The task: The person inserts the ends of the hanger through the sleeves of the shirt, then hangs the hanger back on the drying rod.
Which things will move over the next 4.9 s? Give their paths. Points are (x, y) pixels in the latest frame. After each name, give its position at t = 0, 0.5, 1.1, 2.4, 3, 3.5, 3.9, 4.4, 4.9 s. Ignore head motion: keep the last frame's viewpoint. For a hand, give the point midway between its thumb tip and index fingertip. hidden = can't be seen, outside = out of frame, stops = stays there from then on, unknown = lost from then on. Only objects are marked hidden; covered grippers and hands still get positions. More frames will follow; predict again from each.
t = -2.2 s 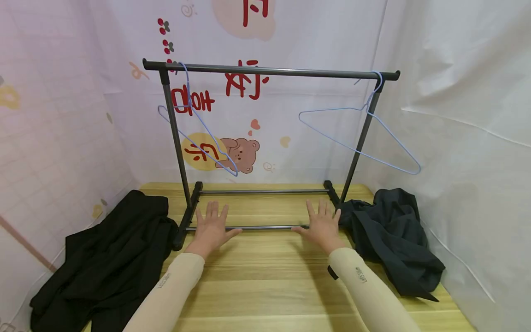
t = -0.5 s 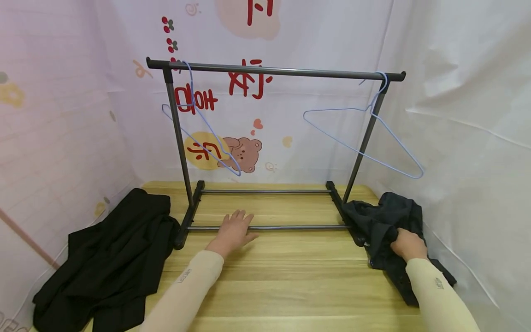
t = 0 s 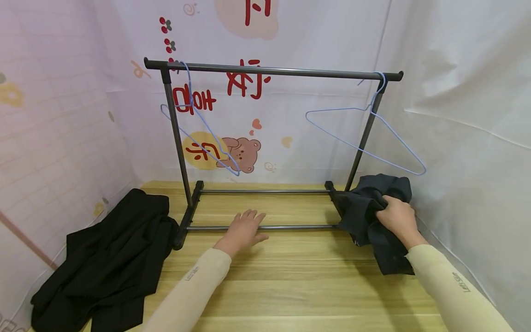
dark navy collared shirt: (375, 218) (324, 221) (279, 210) (261, 239) (252, 233) (257, 229) (259, 232) (254, 241) (259, 235)
left hand: (267, 226) (274, 211) (255, 183) (244, 221) (235, 196) (234, 197) (233, 224) (239, 220) (233, 213)
right hand: (382, 208) (314, 202) (282, 188) (289, 242) (275, 225) (281, 207) (293, 209) (270, 215) (284, 204)

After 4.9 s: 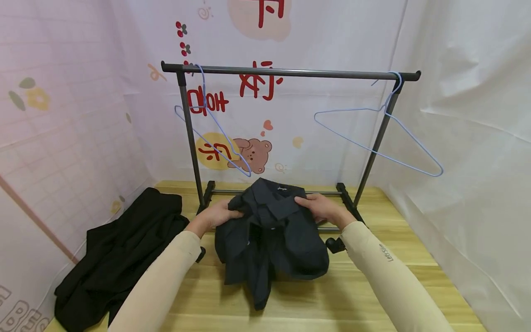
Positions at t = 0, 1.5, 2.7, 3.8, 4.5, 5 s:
dark navy collared shirt: (270, 236) (274, 243) (274, 249) stops
left hand: (244, 213) (258, 208) (252, 221) stops
right hand: (295, 206) (297, 210) (306, 217) (401, 132) (414, 134) (410, 134)

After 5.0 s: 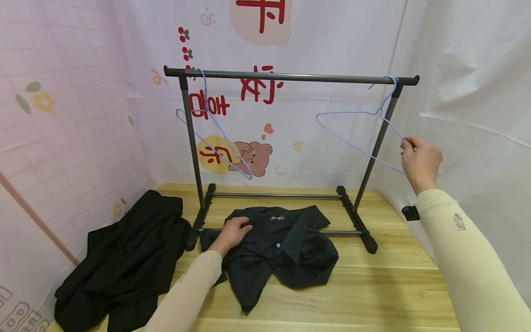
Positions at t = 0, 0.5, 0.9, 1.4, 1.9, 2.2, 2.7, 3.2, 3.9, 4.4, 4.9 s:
light blue wire hanger: (377, 129) (380, 116) (369, 126) (351, 151) (332, 178) (327, 192) (316, 201) (294, 208) (278, 213) (281, 215) (290, 212)
left hand: (251, 224) (252, 226) (252, 225) (252, 225) (252, 221) (251, 215) (256, 208) (263, 209) (271, 203) (276, 206) (285, 204)
right hand: (409, 138) (415, 129) (405, 138) (387, 158) (370, 180) (363, 191) (352, 199) (326, 205) (299, 207) (282, 213) (288, 211)

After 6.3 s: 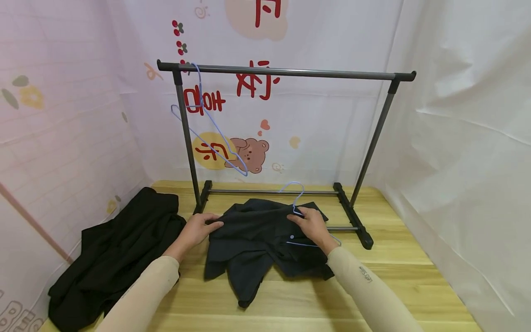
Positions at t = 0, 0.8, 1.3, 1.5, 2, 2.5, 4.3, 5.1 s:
dark navy collared shirt: (265, 243) (280, 236) (277, 230) (277, 232) (275, 232) (274, 226) (275, 229) (270, 231)
light blue wire hanger: (293, 222) (310, 202) (321, 201) (322, 203) (321, 202) (333, 198) (339, 202) (318, 201)
left hand: (222, 222) (218, 220) (217, 189) (218, 198) (199, 210) (201, 186) (128, 204) (254, 190)
right hand: (293, 220) (311, 198) (321, 196) (322, 197) (322, 197) (333, 191) (342, 196) (316, 195)

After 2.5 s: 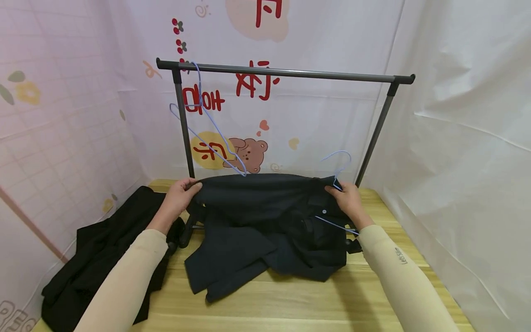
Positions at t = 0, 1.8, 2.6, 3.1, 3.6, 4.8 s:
dark navy collared shirt: (272, 227) (273, 230) (268, 231) (270, 238) (259, 238) (249, 237)
light blue wire hanger: (331, 199) (337, 204) (316, 202) (290, 207) (266, 194) (245, 197)
left hand: (199, 185) (125, 203) (253, 190) (284, 198) (258, 187) (234, 190)
right hand: (332, 193) (340, 197) (314, 196) (288, 203) (291, 199) (305, 211)

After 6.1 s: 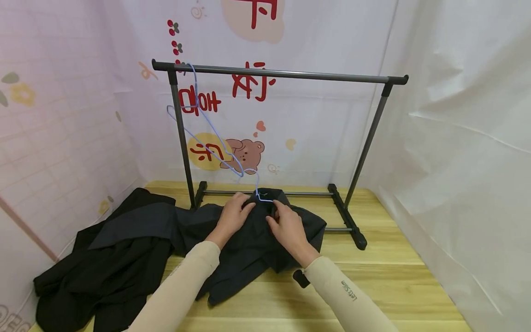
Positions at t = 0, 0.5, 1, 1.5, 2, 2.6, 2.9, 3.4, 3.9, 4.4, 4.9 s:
dark navy collared shirt: (249, 242) (250, 241) (253, 235) (254, 232) (253, 236) (246, 234) (245, 234) (246, 230) (255, 225) stops
light blue wire hanger: (259, 209) (252, 209) (273, 203) (287, 199) (274, 203) (257, 193) (257, 193) (246, 189) (240, 185) stops
left hand: (252, 202) (248, 205) (253, 200) (228, 193) (250, 193) (234, 188) (233, 188) (222, 184) (214, 183) (218, 184) (217, 186)

